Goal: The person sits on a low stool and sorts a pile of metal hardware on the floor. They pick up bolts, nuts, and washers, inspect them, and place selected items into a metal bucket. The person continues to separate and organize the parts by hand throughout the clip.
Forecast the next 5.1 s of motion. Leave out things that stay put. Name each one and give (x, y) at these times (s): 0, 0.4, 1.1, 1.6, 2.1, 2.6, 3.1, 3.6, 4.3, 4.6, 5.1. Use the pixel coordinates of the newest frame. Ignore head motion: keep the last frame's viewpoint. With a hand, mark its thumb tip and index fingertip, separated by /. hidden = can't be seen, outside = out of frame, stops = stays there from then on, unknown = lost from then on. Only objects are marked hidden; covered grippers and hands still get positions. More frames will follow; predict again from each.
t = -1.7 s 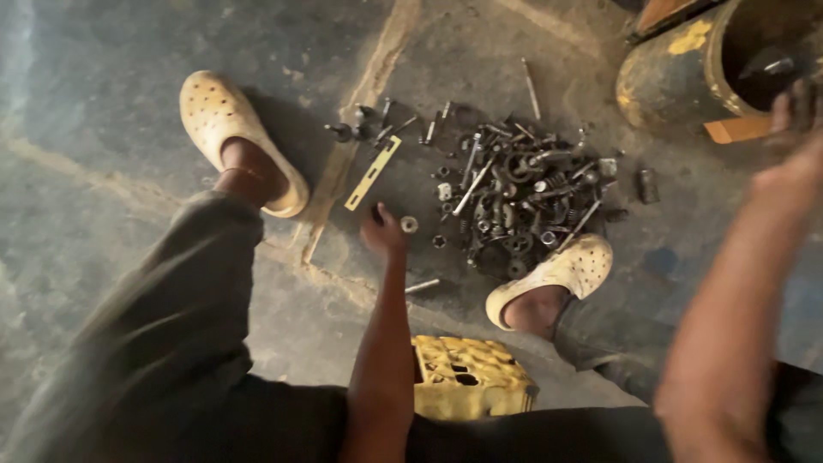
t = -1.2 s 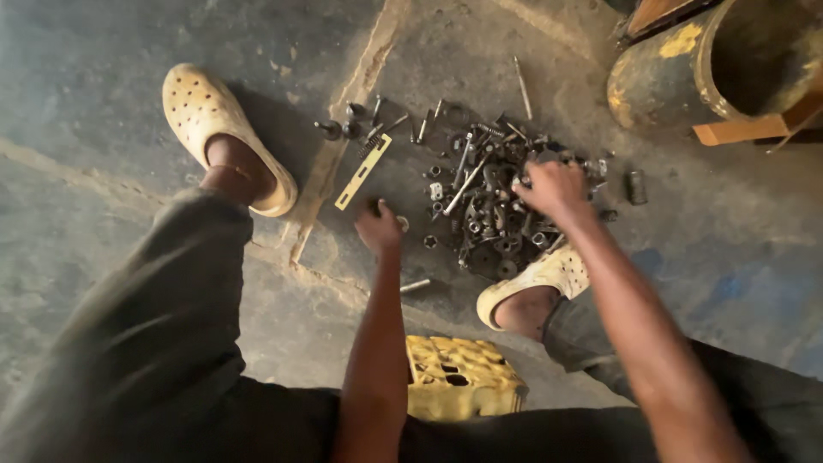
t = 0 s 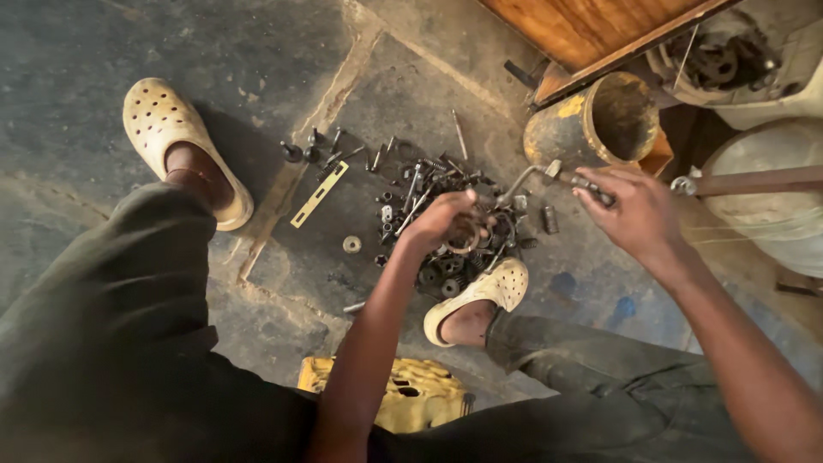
rusty yellow metal bucket: (592, 126) (592, 126) (592, 126) (593, 157) (598, 143) (566, 171) (411, 81) (435, 115) stops
bent metal pipe with fittings: (566, 176) (573, 174) (580, 263) (543, 278) (548, 342) (535, 331) (537, 339) (534, 308) (638, 203) (673, 180) (726, 140)
large silver nut: (463, 235) (459, 236) hidden hidden hidden hidden hidden hidden (522, 224) (550, 229) (538, 215)
left hand: (472, 193)/(488, 202) (472, 182)/(483, 210) (506, 212)/(513, 188) (584, 180)/(582, 150) (599, 154)/(554, 151) (526, 188)/(528, 165) (387, 137)/(377, 95) (385, 134)/(376, 138) (545, 248)/(543, 206) (566, 255)/(559, 189) (530, 223)/(547, 183)
right hand: (576, 196)/(576, 169) (585, 195)/(587, 170) (565, 286)/(563, 272) (537, 298)/(538, 295) (541, 374)/(532, 358) (550, 364)/(540, 343) (558, 368)/(547, 344) (543, 314)/(542, 298) (650, 224)/(651, 189) (689, 205)/(707, 177) (747, 176)/(761, 164)

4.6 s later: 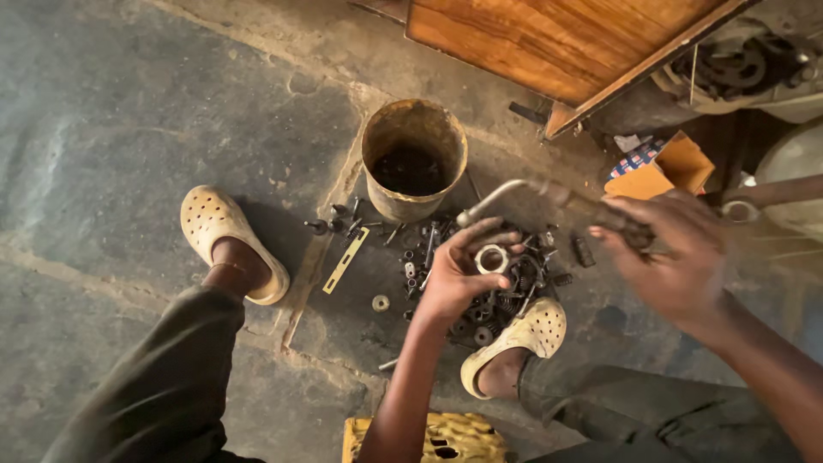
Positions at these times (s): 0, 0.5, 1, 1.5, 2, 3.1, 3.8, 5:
bent metal pipe with fittings: (585, 206) (637, 160) (613, 191) (590, 190) (565, 303) (555, 301) (618, 322) (427, 142)
large silver nut: (491, 260) (474, 249) (479, 311) (433, 179) hidden hidden hidden hidden
left hand: (506, 282)/(496, 221) (460, 258)/(487, 217) (464, 332)/(502, 270) (454, 187)/(444, 155) (531, 323)/(525, 285) (481, 295)/(479, 278) (527, 342)/(502, 317) (443, 173)/(447, 175)
right hand: (605, 227)/(613, 199) (662, 192)/(677, 177) (632, 214)/(642, 190) (604, 211)/(607, 188) (608, 319)/(611, 291) (709, 296)/(695, 222) (598, 341)/(586, 302) (642, 170)/(629, 124)

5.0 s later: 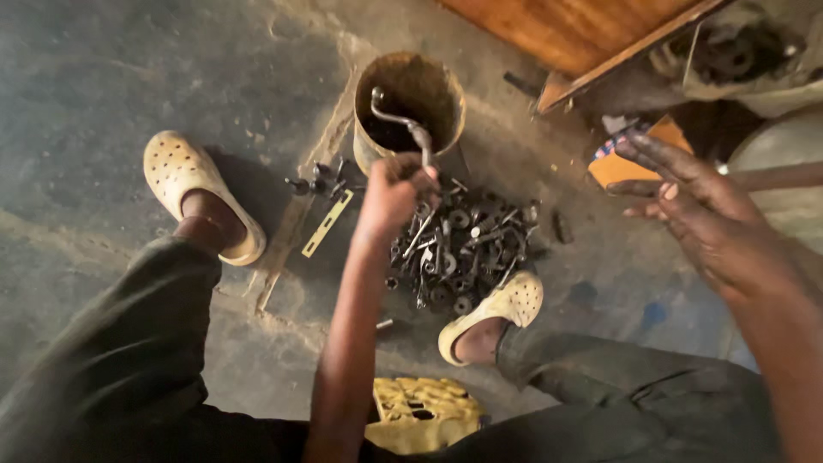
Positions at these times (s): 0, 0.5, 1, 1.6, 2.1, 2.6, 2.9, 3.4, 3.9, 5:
bent metal pipe with fittings: (418, 135) (409, 108) hidden hidden hidden hidden hidden hidden hidden hidden
yellow slotted metal strip: (328, 223) (328, 223) (328, 223) (328, 223) (328, 223) (328, 223) (328, 223) (335, 211) (358, 210) (450, 101)
short steel pin: hidden hidden hidden hidden hidden (453, 208) (440, 220) (443, 138) hidden hidden
small dark metal part: hidden hidden (493, 189) (500, 160) hidden hidden hidden hidden hidden hidden
left hand: (432, 171)/(436, 172) (425, 142)/(390, 120) (392, 118)/(361, 98) (336, 191)/(317, 190) (361, 233)/(337, 229) (365, 233)/(341, 230) (353, 237)/(325, 235) (357, 250)/(317, 237) (362, 249)/(340, 242) (334, 248)/(302, 248)
right hand: (649, 190)/(635, 140) (473, 203)/(475, 185) (479, 189)/(477, 189) (488, 153)/(499, 158) (486, 235)/(479, 221) (457, 204)/(450, 198) (448, 211)/(434, 191) (456, 141)/(456, 120) (405, 210)/(405, 197) (505, 117)/(513, 111)

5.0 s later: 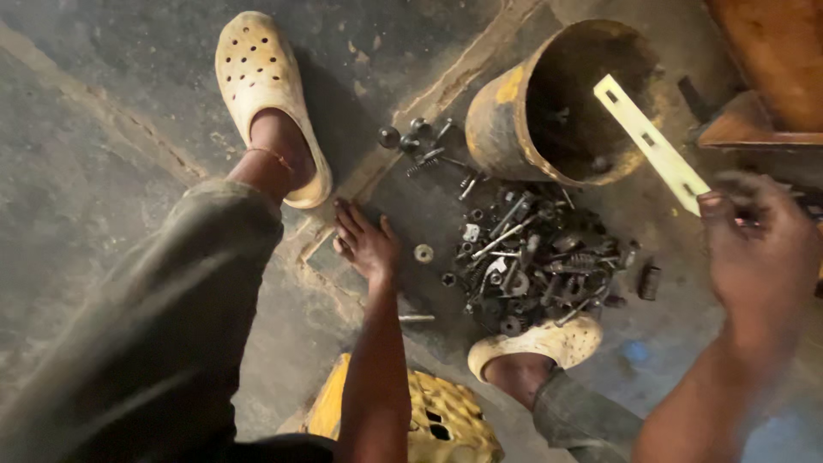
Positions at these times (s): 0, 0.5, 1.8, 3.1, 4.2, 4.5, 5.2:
handful of bolts: (440, 154) (430, 151) (541, 267) (516, 180) (536, 180) (532, 177) (535, 201)
left hand: (381, 216)/(346, 202) (381, 215)/(344, 200) (529, 247)/(541, 227) (519, 172)/(513, 161) (518, 182)/(542, 166) (536, 193)/(546, 167) (544, 206)/(561, 185)
right hand: (714, 201)/(728, 193) (399, 172)/(432, 117) (570, 272)/(539, 256) (681, 202)/(661, 171) (766, 231)/(704, 202) (704, 237)/(683, 179) (648, 228)/(627, 166)

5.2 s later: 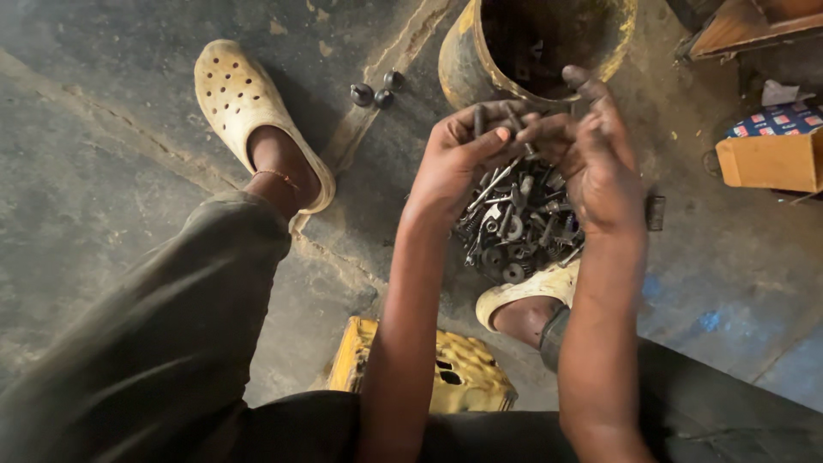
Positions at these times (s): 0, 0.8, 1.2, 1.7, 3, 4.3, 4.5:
handful of bolts: (499, 126) (358, 159) (373, 173) (371, 152) (384, 169) (403, 159) (368, 152)
left hand: (506, 128)/(519, 107) (367, 145)/(373, 156) (379, 157)/(378, 166) (382, 145)/(374, 153) (378, 146)/(388, 156) (371, 140)/(400, 144) (381, 144)/(379, 155)
right hand: (591, 121)/(573, 76) (585, 119)/(574, 113) (457, 157)/(465, 146) (462, 161)/(466, 146) (420, 174)/(424, 170) (415, 190)/(419, 171) (432, 198)/(435, 176)

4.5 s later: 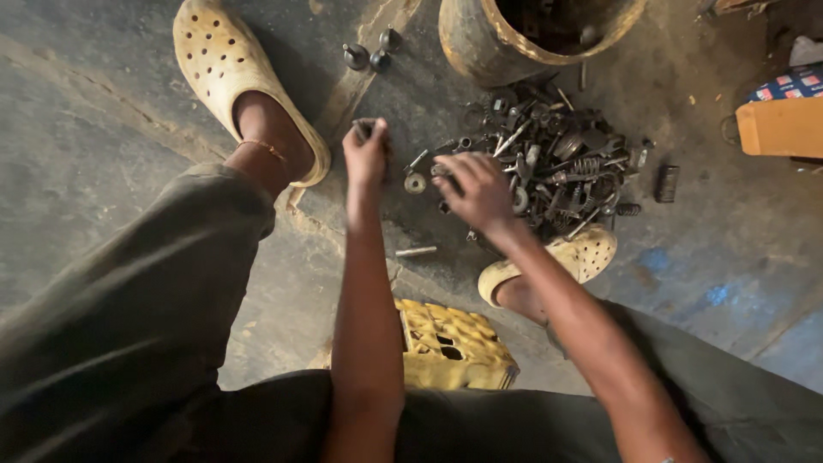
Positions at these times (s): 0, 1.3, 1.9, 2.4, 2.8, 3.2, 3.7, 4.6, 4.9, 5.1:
handful of bolts: (366, 131) hidden hidden (464, 122) (560, 84) (516, 1) hidden hidden hidden hidden
steel engine valve: hidden hidden hidden hidden hidden hidden (351, 76) (368, 100) (325, 52) (353, 23)
steel engine valve: hidden hidden hidden hidden hidden hidden hidden (418, 97) (405, 70) (413, 76)
left hand: (380, 122)/(378, 133) (376, 170)/(344, 153) (357, 183)/(350, 165) (439, 114)/(472, 91) (535, 7)/(579, 10) outside (326, 96)/(338, 82) (366, 103)/(362, 93) (328, 57)/(320, 39) (352, 31)/(353, 22)
right hand: (434, 179)/(438, 156) (545, 95)/(548, 88) (536, 175)/(533, 151) (544, 196)/(544, 181) (545, 201)/(541, 181) (533, 204)/(525, 195) (496, 201)/(496, 196) (422, 92)/(425, 82) (412, 76)/(409, 62) (414, 86)/(413, 70)

